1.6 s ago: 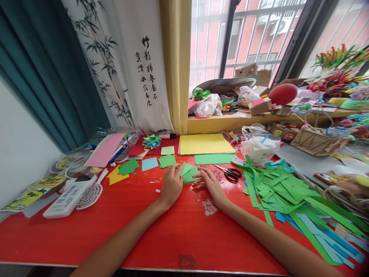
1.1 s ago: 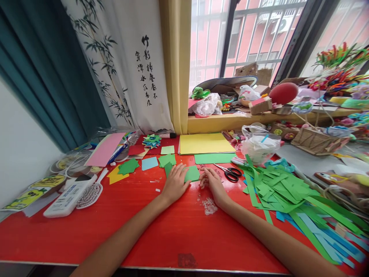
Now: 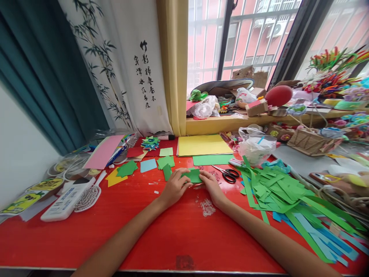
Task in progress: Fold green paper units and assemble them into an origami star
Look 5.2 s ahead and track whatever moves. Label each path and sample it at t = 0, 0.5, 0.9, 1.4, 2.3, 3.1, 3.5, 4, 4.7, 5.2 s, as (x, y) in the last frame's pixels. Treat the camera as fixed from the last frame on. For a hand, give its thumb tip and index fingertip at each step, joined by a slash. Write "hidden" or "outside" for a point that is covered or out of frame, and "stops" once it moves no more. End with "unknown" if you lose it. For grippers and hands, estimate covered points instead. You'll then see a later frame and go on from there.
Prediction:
green paper square: (192, 175) (188, 177) (190, 179) (192, 179) (190, 187) (190, 191) (191, 195) (186, 193) (160, 166) (157, 172)
left hand: (190, 183)/(190, 183) (188, 179)/(188, 175) (192, 186)/(191, 175) (192, 182)/(190, 174) (189, 178)/(188, 180) (189, 179)/(187, 183) (191, 180)/(188, 184) (185, 175)/(183, 180) (165, 163)/(166, 161) (188, 186)/(188, 180)
right hand: (199, 175)/(196, 172) (194, 177)/(192, 176) (196, 175)/(195, 177) (196, 174)/(194, 177) (194, 177)/(193, 181) (191, 179)/(194, 186) (190, 183)/(193, 189) (188, 187)/(192, 195) (198, 175)/(194, 181) (202, 171)/(198, 175)

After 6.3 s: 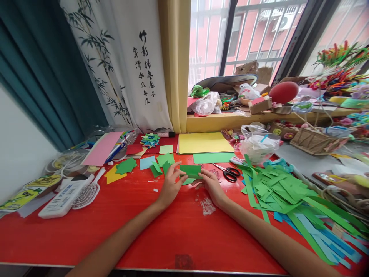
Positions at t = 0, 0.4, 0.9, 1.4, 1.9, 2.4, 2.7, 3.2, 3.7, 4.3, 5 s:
green paper square: (190, 171) (192, 173) (189, 174) (189, 174) (189, 177) (191, 188) (190, 189) (191, 196) (178, 178) (158, 182) (154, 180)
left hand: (187, 175)/(187, 177) (185, 174)/(186, 171) (188, 177)/(187, 170) (188, 176)/(186, 171) (187, 177)/(187, 175) (189, 178)/(186, 182) (188, 177)/(187, 181) (190, 179)/(190, 182) (173, 164)/(174, 167) (167, 164)/(169, 160) (184, 180)/(185, 179)
right hand: (198, 173)/(194, 172) (194, 178)/(192, 172) (195, 177)/(192, 174) (195, 177)/(191, 174) (193, 178)/(191, 178) (193, 177)/(197, 181) (191, 178)/(193, 182) (190, 183)/(194, 188) (186, 190)/(187, 199) (198, 174)/(195, 180) (201, 171)/(198, 176)

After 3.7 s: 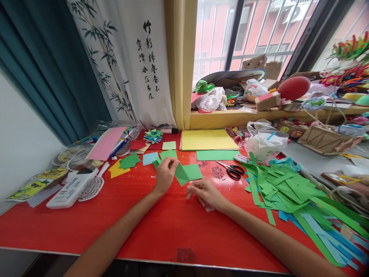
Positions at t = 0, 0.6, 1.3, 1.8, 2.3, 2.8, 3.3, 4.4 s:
green paper square: (181, 174) (162, 177) (157, 176) stops
left hand: (176, 160)/(177, 163) (170, 160)/(173, 156) (187, 176)/(188, 175) (193, 183)/(195, 182) (193, 177)/(192, 168) (192, 175)/(192, 169) (191, 174)/(191, 169) (191, 176)/(190, 176)
right hand: (189, 187)/(190, 195) (201, 171)/(198, 177) (205, 168)/(201, 173) (199, 173)/(196, 171) (198, 174)/(194, 174) (199, 172)/(195, 172) (198, 173)/(193, 173) (196, 174)/(195, 178)

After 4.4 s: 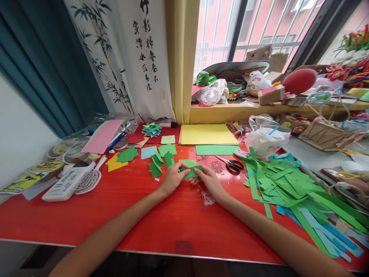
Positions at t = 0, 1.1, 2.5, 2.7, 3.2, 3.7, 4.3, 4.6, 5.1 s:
green paper square: (191, 172) (193, 187) (160, 160) (160, 160) (160, 160) (160, 160) (163, 161) (162, 160) (166, 152)
green paper square: (187, 163) (187, 163) (187, 163) (187, 163) (188, 172) (188, 169) (181, 170) stops
left hand: (190, 170)/(189, 170) (193, 172)/(191, 174) (185, 169)/(188, 159) (190, 177)/(188, 170) (192, 181)/(187, 175) (191, 178)/(190, 173) (157, 150)/(163, 146) (154, 157)/(162, 156) (161, 156)/(164, 155)
right hand: (195, 168)/(193, 172) (191, 174)/(192, 180) (190, 178)/(189, 186) (201, 166)/(198, 172) (201, 166)/(198, 172) (199, 167)/(196, 174) (204, 161)/(202, 166) (205, 162)/(203, 161) (203, 163)/(200, 164)

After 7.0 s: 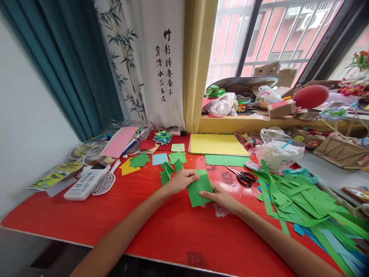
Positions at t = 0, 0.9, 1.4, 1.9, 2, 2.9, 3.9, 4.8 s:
green paper square: (200, 190) (154, 151) (143, 158) (140, 160) stops
green paper square: (201, 172) (201, 172) (201, 172) (201, 172) (201, 172) (191, 190) (198, 188) (218, 191)
left hand: (199, 176)/(196, 182) (149, 150)/(150, 137) (136, 163)/(143, 157) (169, 164)/(181, 162) (171, 170)/(183, 167) (180, 167)/(183, 167) (193, 198)/(191, 184) (207, 196)/(205, 180)
right hand: (200, 193)/(199, 199) (198, 195)/(200, 200) (198, 195)/(199, 200) (198, 195)/(199, 200) (201, 188)/(202, 194) (200, 192)/(194, 181) (204, 187)/(199, 177) (220, 178)/(215, 177)

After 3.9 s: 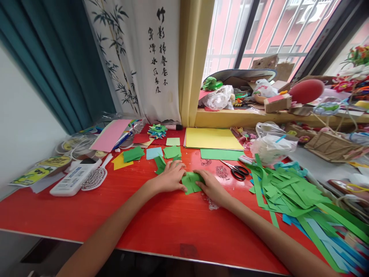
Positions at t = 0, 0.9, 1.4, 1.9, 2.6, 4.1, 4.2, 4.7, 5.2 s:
green paper square: (192, 182) (212, 185) (210, 187) (210, 186) (212, 187) (220, 195) stops
green paper square: hidden hidden (196, 180) (195, 179) (194, 170) (196, 170) (196, 169) (198, 173) (195, 170)
left hand: (187, 191)/(186, 178) (202, 190)/(200, 174) (196, 184)/(194, 173) (194, 179)/(193, 174) (189, 167)/(189, 163) (186, 165)/(186, 167) (187, 165)/(187, 167) (189, 167)/(188, 168) (187, 167)/(186, 165)
right hand: (198, 181)/(194, 172) (214, 172)/(210, 171) (212, 169)/(208, 167) (208, 167)/(206, 164) (205, 170)/(203, 171) (208, 169)/(207, 172) (209, 166)/(208, 168) (210, 166)/(204, 165) (215, 191)/(211, 183)

